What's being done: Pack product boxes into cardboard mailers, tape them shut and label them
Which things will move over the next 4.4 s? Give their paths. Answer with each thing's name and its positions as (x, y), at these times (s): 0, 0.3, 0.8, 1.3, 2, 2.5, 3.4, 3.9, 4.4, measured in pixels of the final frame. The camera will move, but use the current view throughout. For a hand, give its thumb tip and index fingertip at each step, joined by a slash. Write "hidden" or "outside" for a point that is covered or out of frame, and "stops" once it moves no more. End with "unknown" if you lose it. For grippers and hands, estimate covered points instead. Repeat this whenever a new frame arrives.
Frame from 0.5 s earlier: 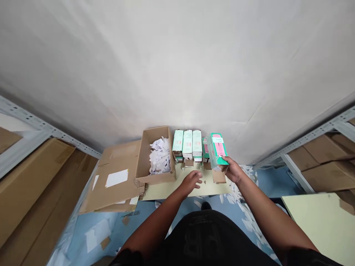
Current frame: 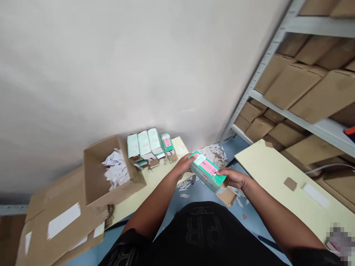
green and pink product box: (207, 171) (234, 165) (267, 156) (267, 158) (273, 165) (272, 164) (274, 163) (271, 164) (271, 164)
white cylindrical bottle: hidden hidden hidden hidden hidden (279, 160) (297, 155) (308, 145) (326, 148)
left hand: (196, 156)/(197, 156) (227, 157)/(229, 159) (262, 151)/(262, 152) (259, 158)/(257, 152) (278, 160)/(279, 154) (274, 156)/(275, 157) (295, 158)/(293, 152) (306, 130)/(306, 130) (329, 145)/(315, 144)
right hand: (216, 174)/(213, 173) (267, 160)/(255, 163) (302, 158)/(290, 154) (269, 154)/(276, 152) (275, 163)/(282, 160) (283, 169)/(288, 165) (272, 166)/(279, 162) (320, 164)/(305, 161) unknown

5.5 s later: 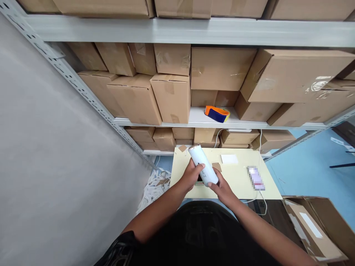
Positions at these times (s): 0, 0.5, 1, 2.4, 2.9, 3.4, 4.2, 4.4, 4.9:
white cylindrical bottle: (204, 166) (206, 162) (211, 165) (204, 178) (204, 178) hidden hidden hidden hidden
left hand: (206, 165)/(203, 158) (208, 159)/(203, 154) (216, 173)/(212, 156) (197, 174)/(198, 174) (202, 179)/(200, 166) (200, 184)/(201, 175) (201, 187)/(203, 177) (201, 187)/(203, 177) (201, 193)/(198, 175)
right hand: (208, 182)/(209, 168) (208, 178)/(215, 167) (210, 159)/(216, 145) (207, 181)/(207, 170) (210, 175)/(209, 172) (210, 183)/(210, 176) (208, 187)/(207, 176) (209, 185)/(207, 178) (208, 190)/(209, 177)

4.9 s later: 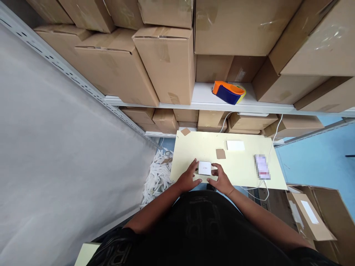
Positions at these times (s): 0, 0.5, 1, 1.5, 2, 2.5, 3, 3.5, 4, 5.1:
green and pink product box: (205, 171) (193, 150) (189, 139) (189, 139) (189, 139) (189, 139) (189, 139) (189, 139) hidden hidden
orange and blue tape dispenser: (229, 92) (229, 92) (229, 92) (227, 90) (217, 160) (223, 167) (230, 171) (222, 194) hidden hidden
left hand: (200, 180)/(198, 162) (193, 158)/(190, 147) (184, 151)/(179, 145) (176, 175)/(177, 171) (173, 181)/(175, 178) (189, 194)/(190, 190) (200, 210)/(199, 202) outside/(173, 264) outside unknown
right hand: (208, 179)/(211, 166) (194, 159)/(194, 152) (213, 127)/(216, 119) (227, 98)/(234, 92) (220, 167)/(223, 164) (225, 174)/(224, 171) (226, 181)/(224, 176) (189, 222)/(189, 213) outside outside

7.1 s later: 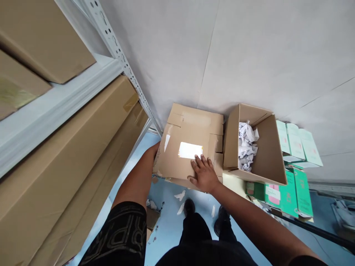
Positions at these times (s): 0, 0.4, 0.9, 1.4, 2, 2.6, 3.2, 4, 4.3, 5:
brown cardboard mailer box: (191, 144) (195, 147) (194, 146) (190, 145) (147, 33) outside outside outside hidden outside
left hand: (167, 135)/(169, 142) (168, 133)/(172, 142) (187, 182)/(193, 166) (177, 173)/(185, 163) unknown
right hand: (190, 178)/(191, 162) (197, 186)/(196, 169) (235, 233)/(229, 223) (255, 237)/(248, 228) (286, 241)/(277, 218) unknown

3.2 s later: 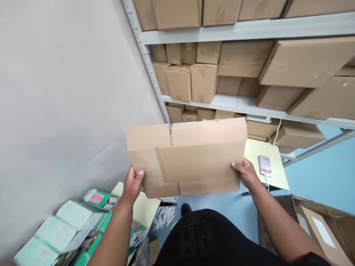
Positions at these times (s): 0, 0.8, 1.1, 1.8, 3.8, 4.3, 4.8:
orange and blue tape dispenser: (227, 155) (227, 155) (227, 155) (227, 155) hidden (245, 148) (246, 143)
brown cardboard mailer box: (187, 157) (212, 151) (229, 159) (226, 157) (208, 147) (212, 140) (219, 146)
left hand: (142, 171)/(141, 163) (161, 138)/(171, 139) (199, 149)/(203, 153) (212, 158)/(212, 161) (202, 136)/(202, 138) (203, 133)/(203, 135) (209, 135)/(209, 136)
right hand: (232, 163)/(231, 159) (247, 170)/(248, 169) (265, 161)/(265, 160) (261, 153)/(265, 147) (233, 162)/(233, 159) (246, 159)/(246, 158) (254, 144)/(245, 141)

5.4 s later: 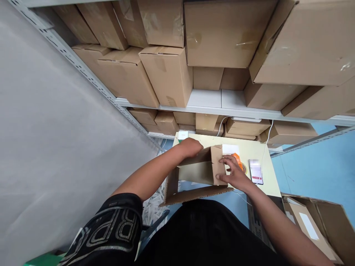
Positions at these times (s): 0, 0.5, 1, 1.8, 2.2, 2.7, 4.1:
brown cardboard mailer box: (197, 174) (195, 168) (192, 165) (200, 161) stops
left hand: (196, 154)/(197, 152) (196, 151)/(197, 147) (153, 148)/(158, 146) (178, 152)/(173, 138) (180, 156)/(181, 154) (181, 159)/(183, 152) (182, 161)/(184, 154)
right hand: (217, 176)/(218, 164) (222, 193)/(218, 173) (219, 187)/(215, 177) (223, 173)/(228, 166) (223, 172)/(230, 162) (223, 171)/(226, 162) unknown

